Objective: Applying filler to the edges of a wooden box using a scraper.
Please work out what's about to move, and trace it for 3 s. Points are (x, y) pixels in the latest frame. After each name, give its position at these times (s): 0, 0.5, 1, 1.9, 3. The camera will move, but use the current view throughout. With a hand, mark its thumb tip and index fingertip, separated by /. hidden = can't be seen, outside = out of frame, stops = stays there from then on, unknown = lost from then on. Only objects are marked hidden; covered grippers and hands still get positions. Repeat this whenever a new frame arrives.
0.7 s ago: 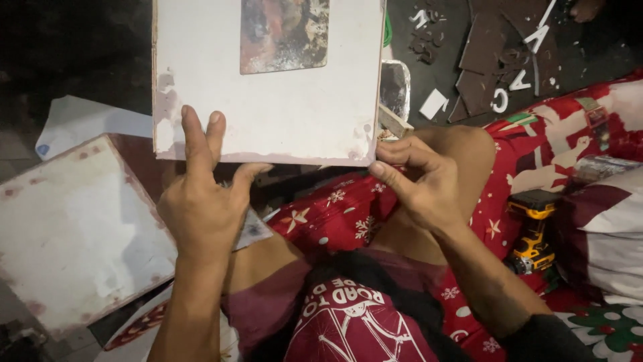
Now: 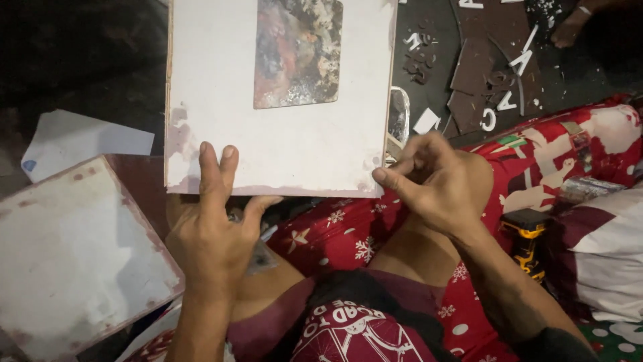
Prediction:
right hand: (382, 177)/(403, 160) (386, 164)/(411, 149) (390, 153)/(408, 145) (396, 192)/(400, 167) (385, 193)/(386, 182)

